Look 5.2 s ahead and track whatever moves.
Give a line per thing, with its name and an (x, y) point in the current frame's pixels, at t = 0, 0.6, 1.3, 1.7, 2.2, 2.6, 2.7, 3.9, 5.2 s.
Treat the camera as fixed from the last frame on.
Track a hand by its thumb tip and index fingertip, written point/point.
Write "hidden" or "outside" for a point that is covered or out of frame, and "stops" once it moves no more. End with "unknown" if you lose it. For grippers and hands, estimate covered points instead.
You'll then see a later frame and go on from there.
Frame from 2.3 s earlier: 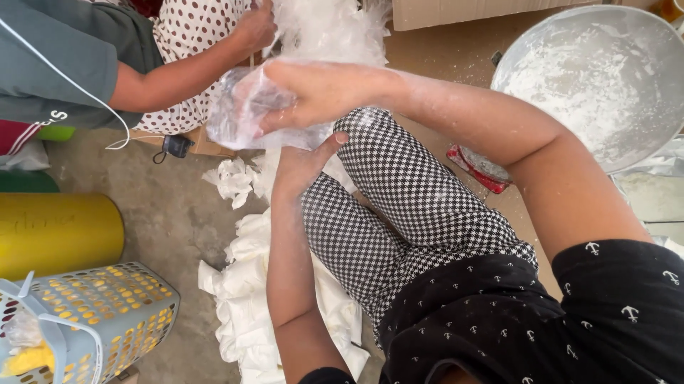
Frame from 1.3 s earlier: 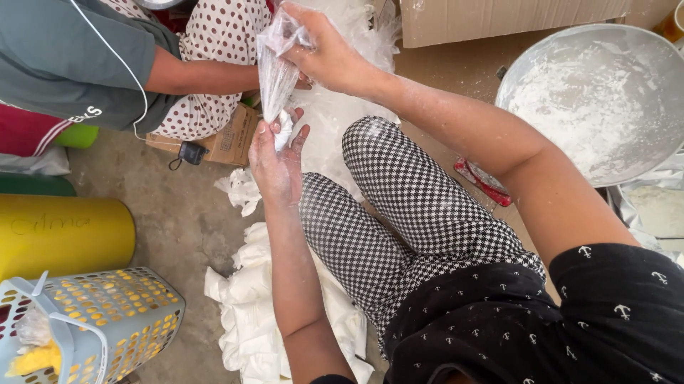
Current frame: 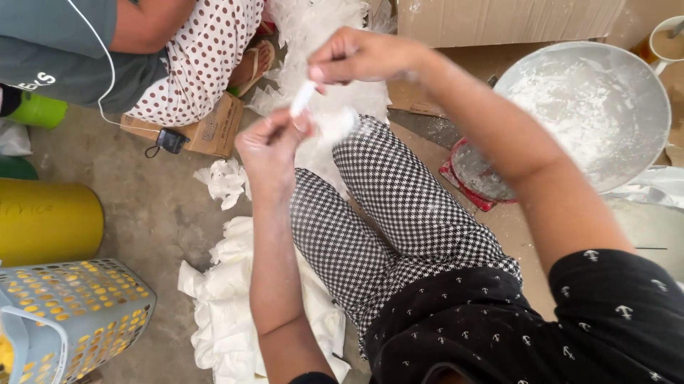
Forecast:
small clear plastic bag of white powder: (321, 112) (311, 118) (308, 135) (298, 137) (310, 138) (314, 120) (320, 122) hidden hidden
left hand: (303, 119)/(298, 109) (307, 117)/(296, 111) (305, 134)/(295, 124) (303, 132)/(292, 127) (311, 139)/(302, 133) (320, 135)/(311, 129) (325, 136)/(315, 130) (260, 186)/(249, 174) (323, 151)/(302, 117)
right hand: (310, 79)/(322, 95) (302, 96)/(318, 120) (310, 136)/(306, 128) (310, 127)/(293, 118) (316, 128)/(302, 124) (313, 107)/(306, 103) (313, 98)/(307, 95) (394, 97)/(402, 100) (297, 129)/(297, 121)

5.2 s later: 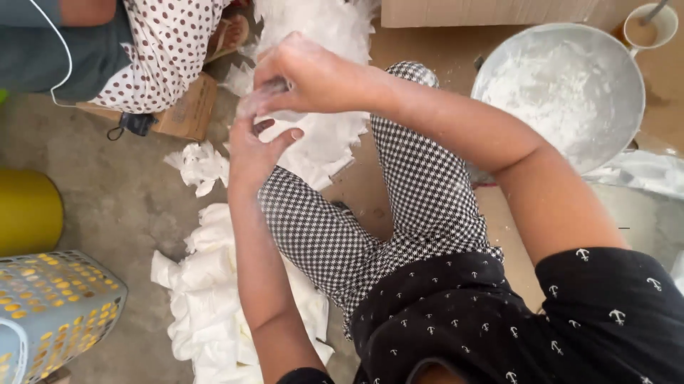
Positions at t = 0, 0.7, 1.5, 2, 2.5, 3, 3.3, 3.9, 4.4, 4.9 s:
small clear plastic bag of white powder: (256, 107) (232, 78) (247, 61) (276, 83) (296, 114) (256, 62) (288, 113) (280, 134) (296, 131) (303, 127)
left hand: (297, 128)/(272, 90) (277, 108)/(294, 105) (234, 98)/(247, 109) (280, 107)/(284, 118) (311, 125)/(304, 119) (264, 86)/(255, 78) (287, 113)/(277, 111) (283, 126)/(271, 126) (300, 135)/(290, 132) (311, 136)/(299, 127)
right hand: (267, 102)/(267, 94) (180, 24)/(183, 19) outside (279, 111)/(275, 101) (306, 113)/(326, 113) (279, 101)/(280, 115) (278, 92)/(294, 113) (290, 136)/(287, 133) (286, 118)/(277, 104) (282, 94)/(282, 60)

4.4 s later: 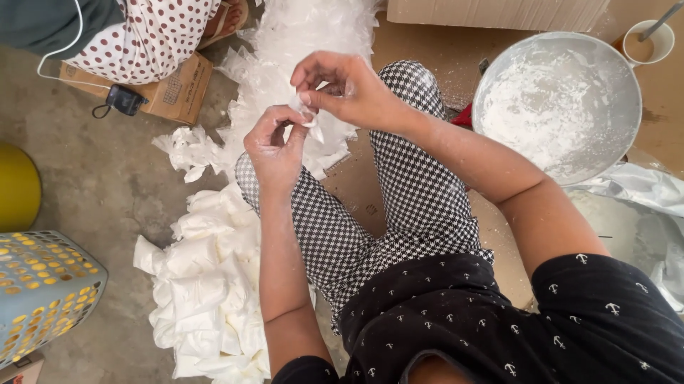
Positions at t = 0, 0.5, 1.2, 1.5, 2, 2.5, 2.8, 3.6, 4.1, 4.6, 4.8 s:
small clear plastic bag of white powder: hidden hidden hidden hidden (307, 137) (297, 104) (290, 121) (282, 72) (285, 56) (280, 43) (290, 84)
left hand: (311, 122)/(303, 118) (323, 124)/(312, 113) (187, 151)/(142, 144) (288, 151)/(286, 136) (297, 136)/(300, 138) (288, 98)/(285, 91) (327, 137)/(319, 103) (317, 105)/(329, 116) (278, 87)/(287, 108) (274, 84)/(281, 96) (286, 93)/(293, 102)
right hand: (301, 103)/(294, 87) (300, 77)/(305, 42) (335, 87)/(335, 75) (362, 97)/(369, 78) (356, 122)/(351, 102) (299, 113)/(292, 80) (274, 118)/(273, 108) (256, 18)/(266, 8) outside outside (298, 79)/(281, 65)

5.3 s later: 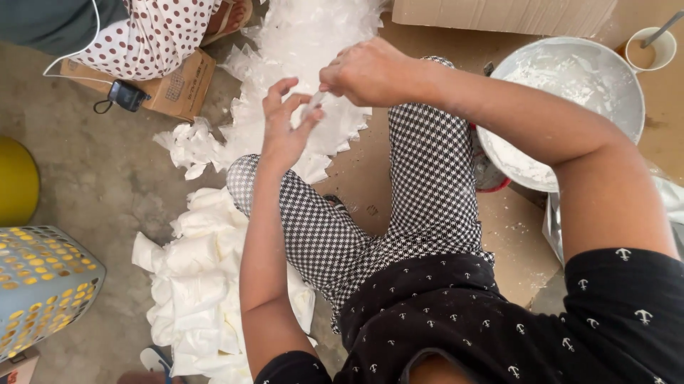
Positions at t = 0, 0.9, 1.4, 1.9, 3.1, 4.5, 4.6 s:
small clear plastic bag of white powder: (314, 102) (304, 83) (313, 97) (304, 103) (328, 107) hidden hidden
left hand: (323, 113)/(319, 113) (296, 76)/(290, 71) (307, 97)/(296, 89) (301, 91)/(296, 87) (328, 120)/(323, 118) (241, 138)/(235, 130) (282, 143)/(281, 136)
right hand: (335, 88)/(343, 87) (295, 74)/(308, 84) (314, 100)/(310, 84) (321, 87)/(313, 91) (322, 67)/(313, 59) (387, 84)/(383, 93) (389, 83)/(387, 89)

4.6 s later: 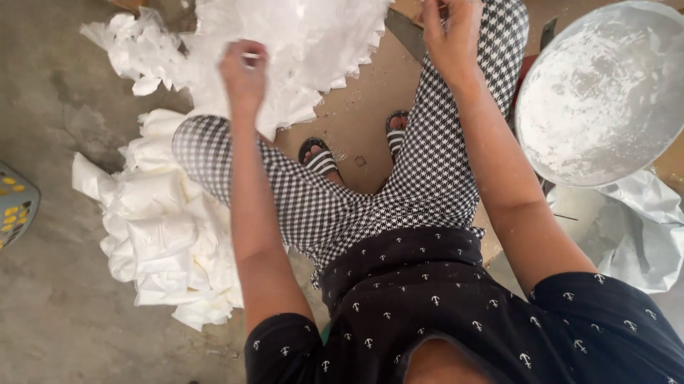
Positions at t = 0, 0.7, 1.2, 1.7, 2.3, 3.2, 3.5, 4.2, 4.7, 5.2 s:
small clear plastic bag of white powder: hidden (333, 45) (345, 31) (288, 38) (299, 11) outside outside outside (343, 44) (344, 50)
left hand: (263, 60)/(263, 50) (326, 46)/(322, 47) (333, 21)/(335, 15) (312, 75)/(288, 11) (335, 49)/(344, 55) (263, 10)/(300, 45) (302, 19)/(315, 36) (324, 35)/(332, 35) (334, 62)/(336, 70) (344, 59)/(340, 57)
right hand: outside/(418, 7) (352, 40)/(351, 43) (352, 27)/outside (311, 38)/(304, 28) outside outside outside (330, 54)/(307, 31) (368, 14)/(368, 5) (359, 36)/(373, 51)

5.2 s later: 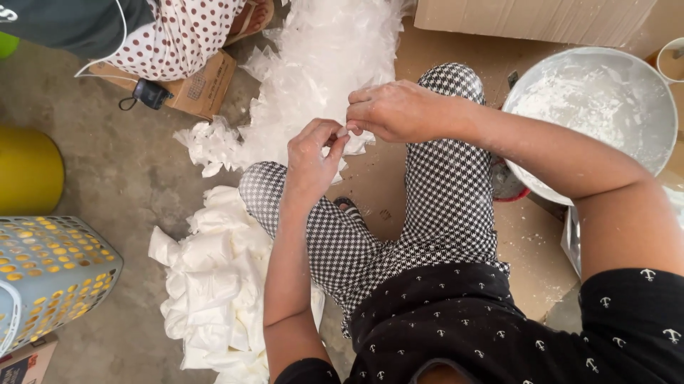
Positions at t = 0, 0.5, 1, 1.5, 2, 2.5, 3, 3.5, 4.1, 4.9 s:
small clear plastic bag of white powder: (346, 130) (348, 92) (333, 131) (340, 140) (330, 156) (347, 158) (360, 142) (364, 147) hidden hidden
left hand: (347, 136)/(343, 135) (329, 95)/(325, 90) (336, 126)/(328, 123) (338, 146)/(330, 145) (329, 152)/(329, 140) (346, 153)/(342, 152) (354, 148)/(353, 146) (362, 154)/(360, 129) (313, 133)/(306, 129) (334, 120)/(332, 118)
right hand: (356, 120)/(369, 129) (339, 107)/(331, 101) (331, 110)/(342, 132) (340, 143)/(333, 132) (342, 152)/(337, 150) (349, 145)/(347, 141) (352, 120)/(349, 121) (366, 93)/(363, 99) (431, 84)/(428, 117) (355, 124)/(344, 107)

